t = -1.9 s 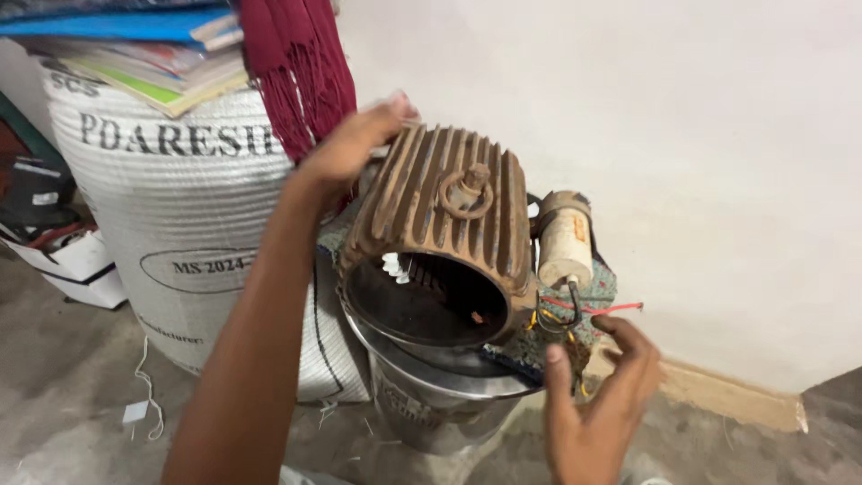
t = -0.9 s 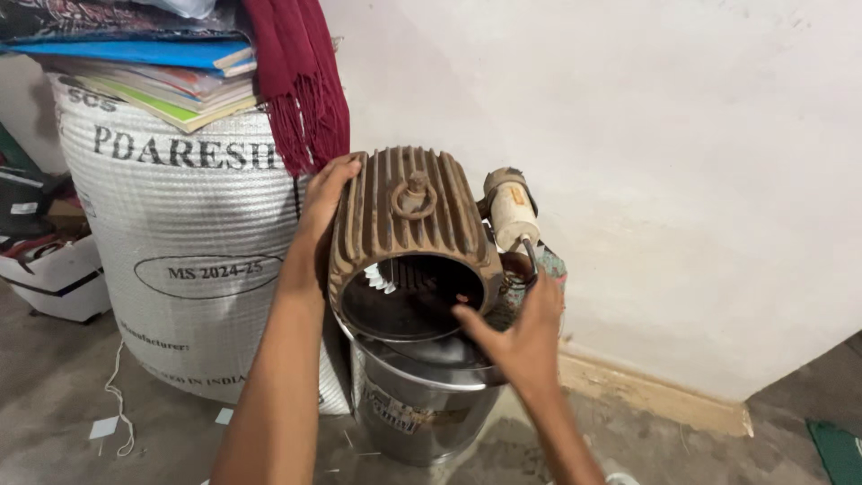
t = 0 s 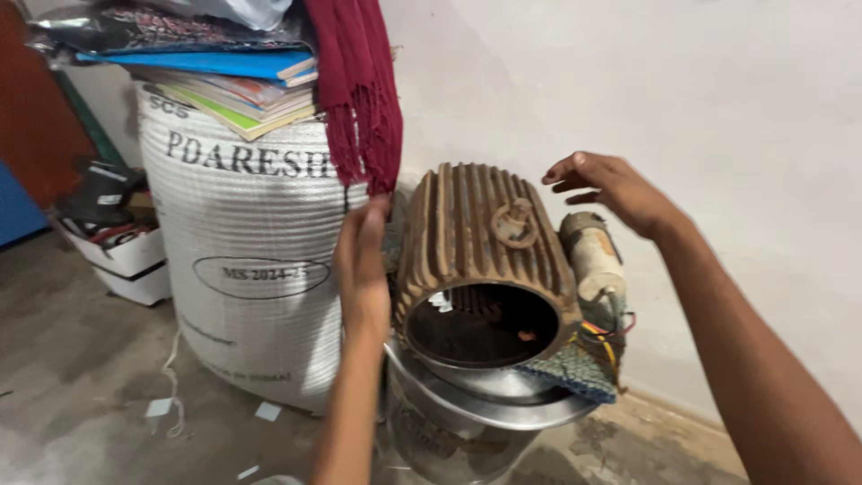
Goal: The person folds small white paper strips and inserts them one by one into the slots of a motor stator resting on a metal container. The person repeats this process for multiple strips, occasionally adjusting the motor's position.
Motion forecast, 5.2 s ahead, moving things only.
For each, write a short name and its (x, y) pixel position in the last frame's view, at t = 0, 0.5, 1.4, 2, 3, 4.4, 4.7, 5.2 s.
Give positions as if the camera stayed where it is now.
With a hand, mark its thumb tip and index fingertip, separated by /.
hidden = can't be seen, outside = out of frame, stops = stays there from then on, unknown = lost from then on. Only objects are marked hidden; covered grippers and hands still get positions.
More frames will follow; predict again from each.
rusty ribbed motor stator with capacitor: (485, 263) (484, 260) (472, 250) (480, 257) (481, 254) (503, 279) (499, 270) (506, 268)
multicolored woven mat with black edge: (572, 366) (575, 356) (519, 416) (500, 440) stops
pile of white paper strips: hidden hidden (561, 362) (548, 357) (562, 404) stops
left hand: (381, 217)/(388, 205) (454, 323)/(388, 258) (384, 231)/(393, 222) (400, 311)/(392, 299) (443, 229)/(431, 223) (421, 145)/(409, 176) (424, 281)/(358, 220) (463, 286)/(365, 209)
right hand: (588, 154)/(562, 174) (584, 244)/(574, 235) (611, 387)/(625, 410) (529, 375)/(546, 346) (582, 214)/(546, 236) (545, 367)/(542, 368) (570, 310)/(626, 247) (568, 317)/(591, 243)

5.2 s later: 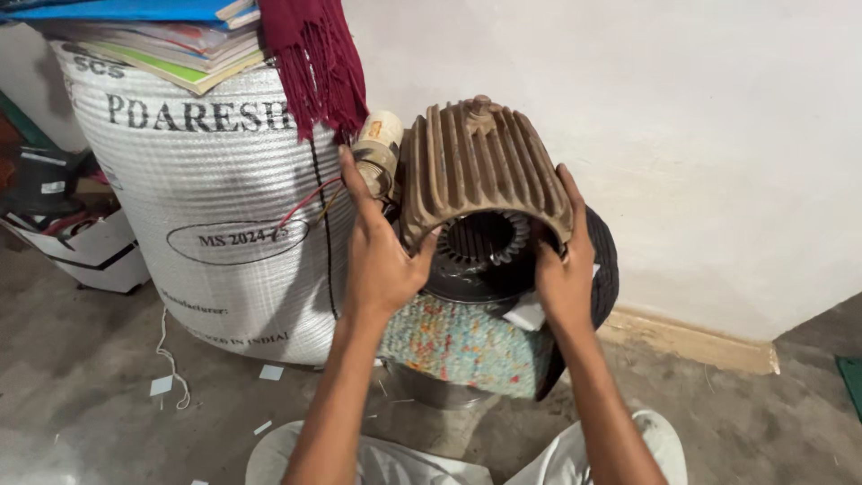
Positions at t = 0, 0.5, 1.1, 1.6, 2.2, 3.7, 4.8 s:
rusty ribbed motor stator with capacitor: (482, 199) (463, 197) stops
left hand: (443, 224)/(336, 157) (415, 304)/(378, 274) (483, 265)/(471, 257) (473, 259)/(466, 260) (496, 267)/(482, 266) (422, 225)/(400, 222) (471, 338)/(466, 335)
right hand: (543, 239)/(559, 166) (539, 246)/(569, 190) (557, 225)/(547, 211) (557, 227)/(546, 220) (551, 228)/(542, 221) (571, 281)/(577, 268) (559, 292)/(562, 280)

